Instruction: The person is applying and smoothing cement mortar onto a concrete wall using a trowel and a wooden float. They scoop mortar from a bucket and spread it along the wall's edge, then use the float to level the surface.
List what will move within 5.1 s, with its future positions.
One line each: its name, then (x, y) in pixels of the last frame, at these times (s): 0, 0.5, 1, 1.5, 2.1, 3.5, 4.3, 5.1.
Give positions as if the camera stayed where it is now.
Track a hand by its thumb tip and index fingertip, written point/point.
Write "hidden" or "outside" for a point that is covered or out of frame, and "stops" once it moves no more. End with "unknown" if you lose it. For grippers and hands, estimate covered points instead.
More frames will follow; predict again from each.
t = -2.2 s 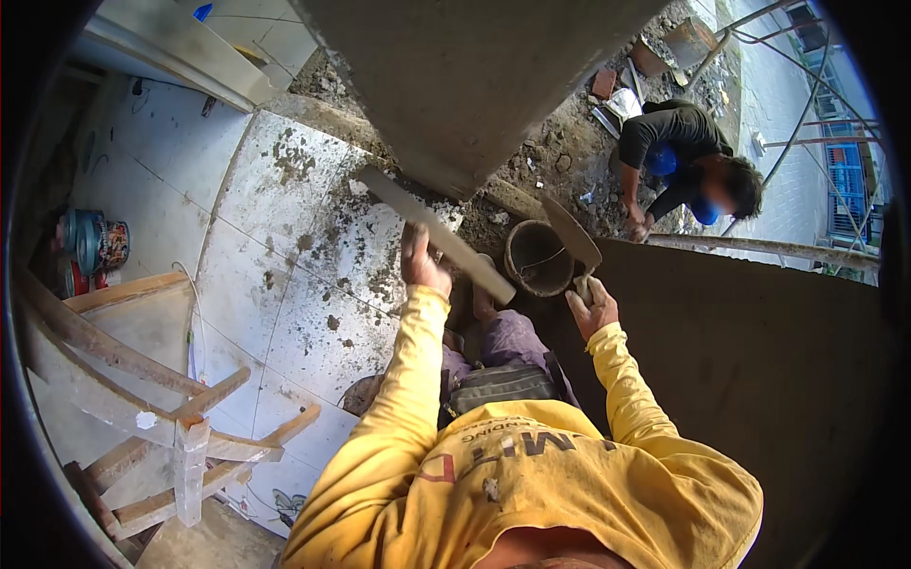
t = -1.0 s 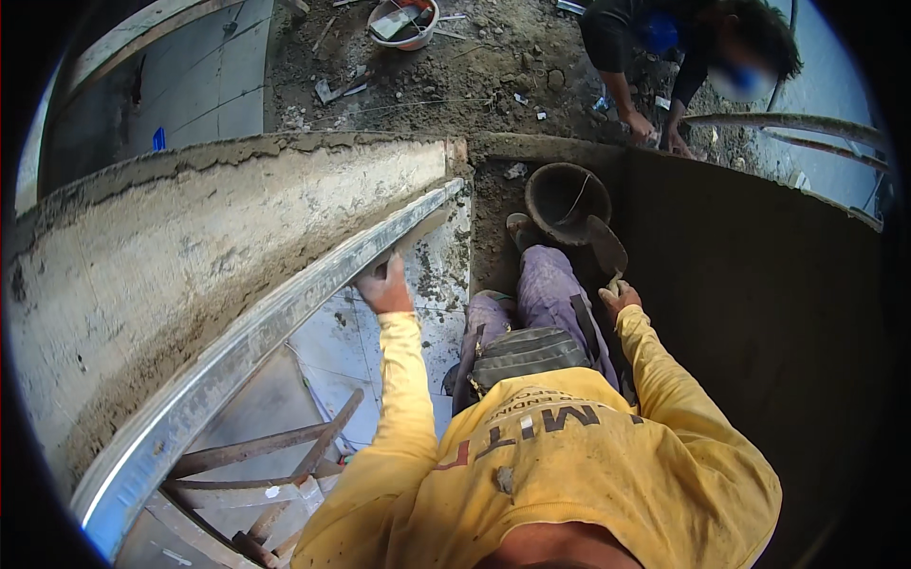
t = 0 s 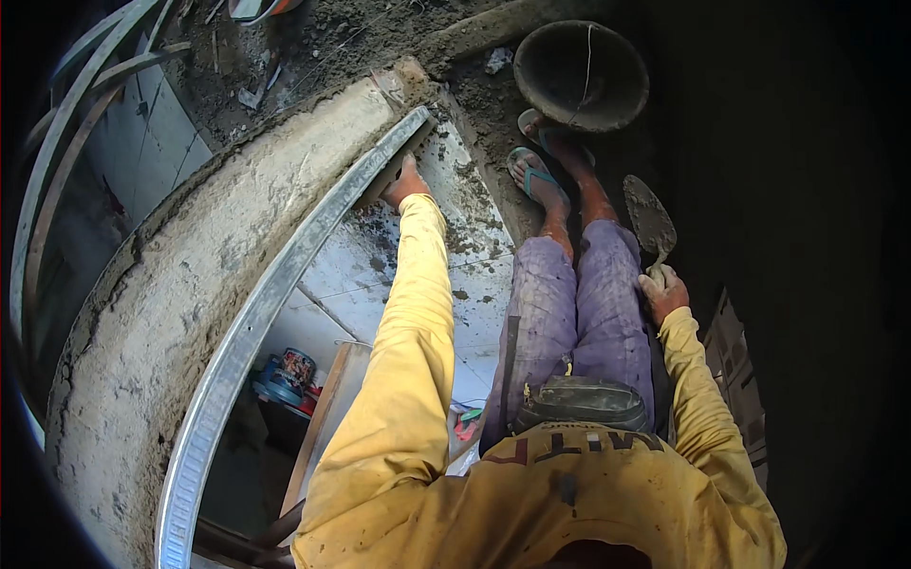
long wooden float: (394, 164) (310, 266) (336, 213) (275, 294) (319, 210) (328, 206) (380, 194) (441, 297)
metal mortar trowel: (651, 219) (635, 223) (629, 222) (622, 216) (627, 219) (617, 212) (600, 194) (378, 175)
left hand: (406, 154)/(386, 161) (315, 265)/(303, 256) (357, 192)/(326, 195) (294, 276)/(270, 272) (312, 199)/(312, 192) (341, 192)/(317, 198) (401, 194)/(387, 189) (453, 297)/(441, 296)
right hand: (641, 280)/(654, 268) (623, 279)/(634, 269) (620, 276)/(635, 265) (615, 271)/(631, 257) (621, 272)/(638, 260) (619, 264)/(636, 251) (606, 251)/(623, 226) (396, 202)/(404, 198)

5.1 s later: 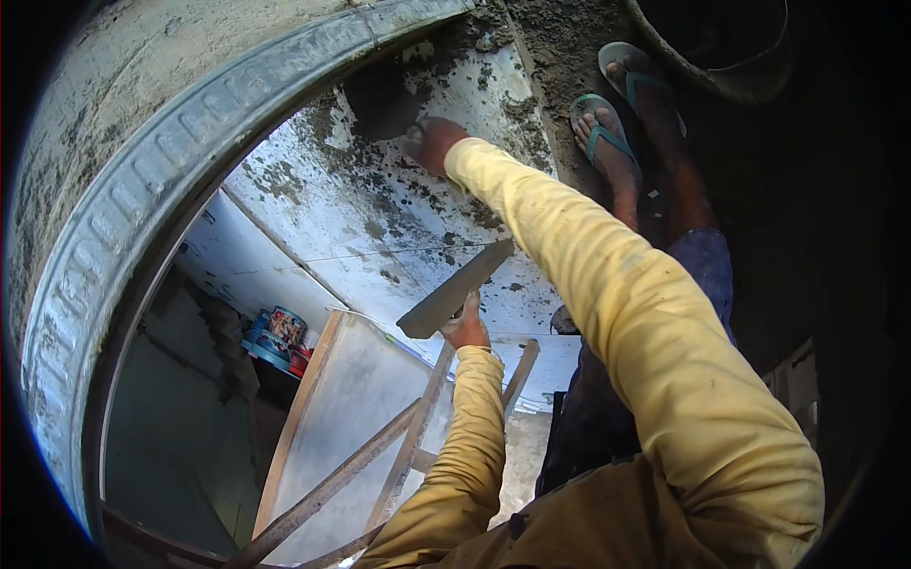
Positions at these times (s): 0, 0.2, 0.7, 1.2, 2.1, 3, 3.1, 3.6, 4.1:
metal mortar trowel: (382, 102) (427, 101) (432, 145) (374, 142) (509, 106) (478, 43) (480, 38) (461, 28) (458, 41)
left hand: (472, 291)/(454, 287) (477, 284)/(460, 280) (474, 279)/(461, 274) (467, 280)/(452, 275) (464, 276)/(430, 272) (474, 292)/(456, 286) stops
right hand: (405, 146)/(418, 139) (447, 139)/(460, 130) (459, 195)/(465, 191) (397, 189)/(411, 183) (558, 138)/(561, 117) (557, 78)/(543, 58) (557, 78)/(545, 57) (545, 58)/(537, 35) (532, 64)/(520, 49)

